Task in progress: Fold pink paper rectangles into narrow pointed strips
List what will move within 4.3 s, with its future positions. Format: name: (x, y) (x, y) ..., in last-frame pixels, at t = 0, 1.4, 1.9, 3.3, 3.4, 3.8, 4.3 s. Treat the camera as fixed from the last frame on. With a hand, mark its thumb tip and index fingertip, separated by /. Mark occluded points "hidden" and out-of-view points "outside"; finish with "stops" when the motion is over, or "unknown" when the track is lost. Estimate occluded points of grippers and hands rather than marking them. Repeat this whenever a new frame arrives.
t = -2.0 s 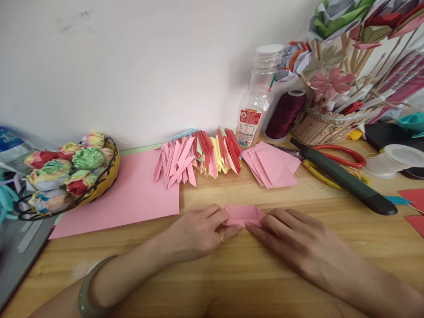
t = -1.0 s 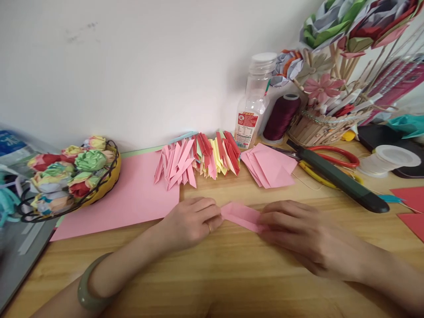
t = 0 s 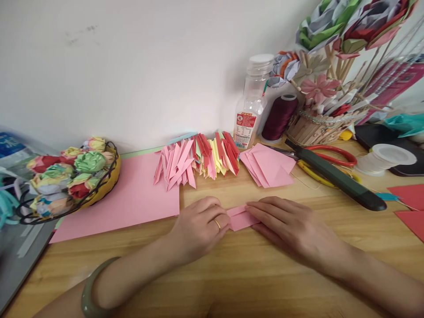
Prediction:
pink paper folded into a pointed strip: (240, 217) (240, 215) (239, 213) (238, 211) stops
left hand: (230, 221)/(231, 223) (225, 222)/(228, 222) (227, 222)/(228, 223) (226, 215)/(227, 218) (225, 213)/(227, 218) (220, 213)/(224, 219) (230, 210)/(237, 206)
right hand: (259, 224)/(246, 212) (261, 229)/(250, 223) (256, 224)/(251, 219) (254, 208)/(253, 210) (254, 207)/(253, 210) (255, 207)/(250, 208) (257, 207)/(246, 207)

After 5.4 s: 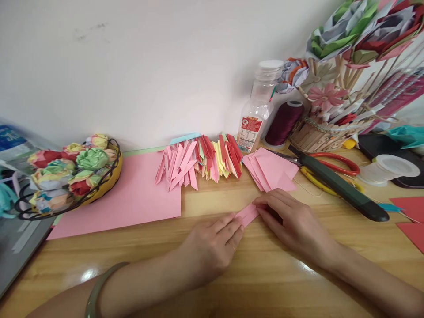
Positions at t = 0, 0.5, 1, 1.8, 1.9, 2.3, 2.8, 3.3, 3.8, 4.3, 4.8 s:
pink paper folded into a pointed strip: (246, 216) (246, 216) (248, 216) (242, 220) (242, 219) (243, 221) (237, 234) (238, 232) (238, 231) (238, 232) (244, 237)
left hand: (233, 239)/(244, 229) (236, 242)/(244, 229) (236, 245)/(245, 230) (241, 249)/(242, 230) (240, 248)/(241, 232) (242, 248)/(240, 238) (244, 238)/(245, 217) (233, 226)/(239, 220) (240, 234)/(240, 218) (245, 243)/(240, 219) (242, 248)/(241, 244)
right hand: (262, 208)/(255, 208) (259, 206)/(254, 209) (261, 208)/(252, 208) (264, 261)/(246, 215) (266, 254)/(249, 212) (264, 225)/(251, 212) (254, 242)/(243, 231) (256, 242)/(236, 227) (257, 242)/(237, 218) (257, 243)/(240, 222) (265, 247)/(251, 240)

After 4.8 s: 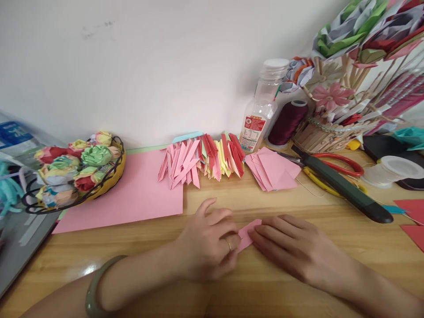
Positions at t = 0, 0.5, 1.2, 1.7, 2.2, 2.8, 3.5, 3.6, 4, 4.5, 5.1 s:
pink paper folded into a pointed strip: (246, 236) (244, 229) (245, 231) (248, 230) (252, 236) (248, 230) (236, 196) (204, 168) (189, 158) (185, 158) (185, 158)
pink paper rectangle: (278, 169) (278, 169) (278, 169) (278, 169) (278, 169) (278, 169) (278, 169) (278, 169) (280, 169) (279, 173) (249, 219)
left hand: (244, 246)/(243, 242) (239, 228)/(233, 233) (229, 224)/(229, 227) (230, 226)/(238, 230) (246, 236)/(240, 239) (238, 233)/(243, 230) (216, 195)/(213, 206) (195, 174)/(192, 182) (195, 172)/(181, 178) (221, 206)/(208, 208) (244, 245)/(240, 219)
right hand: (267, 246)/(253, 238) (256, 232)/(256, 238) (259, 222)/(260, 230) (272, 228)/(262, 233) (260, 239)/(252, 238) (272, 239)/(252, 229) (282, 208)/(270, 205) (282, 206)/(271, 202) (277, 191)/(276, 173) (291, 188)/(283, 186) (271, 225)/(259, 229)

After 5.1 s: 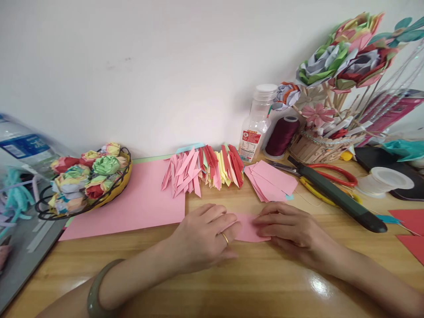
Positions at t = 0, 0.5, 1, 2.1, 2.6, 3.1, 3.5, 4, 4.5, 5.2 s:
pink paper rectangle: (248, 227) (248, 236) (249, 235) (248, 236) (247, 237) (251, 228) (250, 226) (246, 234) stops
left hand: (242, 253)/(239, 227) (239, 254)/(231, 250) (233, 242)/(239, 241) (225, 237)/(227, 242) (224, 236)/(225, 244) (234, 247)/(256, 235) (235, 246)/(255, 233) (238, 274)/(243, 254) (237, 271)/(244, 252) (236, 274)/(241, 255)
right hand: (268, 233)/(257, 237) (274, 237)/(265, 243) (269, 229)/(265, 229) (266, 225)/(271, 232) (267, 225)/(271, 233) (267, 215)/(267, 221) (271, 239)/(255, 228) (276, 237)/(255, 223) (273, 248)/(257, 239) (283, 226)/(264, 218)

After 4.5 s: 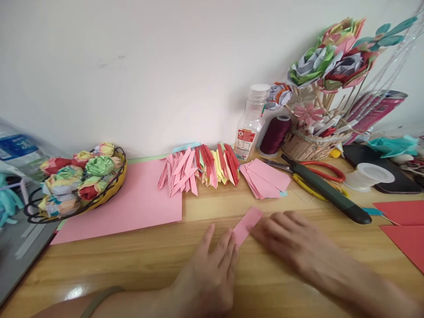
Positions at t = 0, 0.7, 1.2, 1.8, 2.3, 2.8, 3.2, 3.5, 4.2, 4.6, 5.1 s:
pink paper rectangle: (244, 229) (243, 229) (246, 229) (250, 226) (246, 226) (244, 231) (243, 230) (245, 239) (253, 228) (249, 228) (249, 229)
left hand: (234, 265)/(240, 247) (233, 268)/(237, 250) (234, 255)/(240, 240) (232, 258)/(237, 240) (235, 246)/(238, 230) (239, 249)/(241, 226) (235, 242)/(240, 228) (232, 240)/(239, 235) (239, 253)/(241, 250) (236, 255)/(238, 254) (236, 267)/(236, 268)
right hand: (268, 242)/(253, 234) (278, 220)/(260, 214) (270, 232)/(253, 221) (284, 218)/(268, 211) (263, 228)/(253, 203) (259, 221)/(252, 222) (259, 225)/(255, 228) (257, 246)/(254, 247) (253, 247)/(249, 252) (254, 247)/(248, 249) (250, 246)/(249, 254)

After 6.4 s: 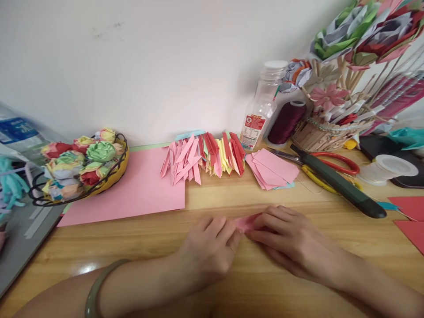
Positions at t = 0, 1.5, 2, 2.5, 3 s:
pink paper rectangle: (246, 223) (266, 270) (254, 253) stops
left hand: (236, 238)/(237, 234) (243, 235)/(238, 228) (241, 221)/(243, 220) (239, 220)/(237, 224) (235, 231)/(244, 225)
right hand: (260, 241)/(246, 238) (254, 229)/(253, 232) (254, 227)/(245, 217) (251, 228)/(240, 220) (254, 221)/(249, 211)

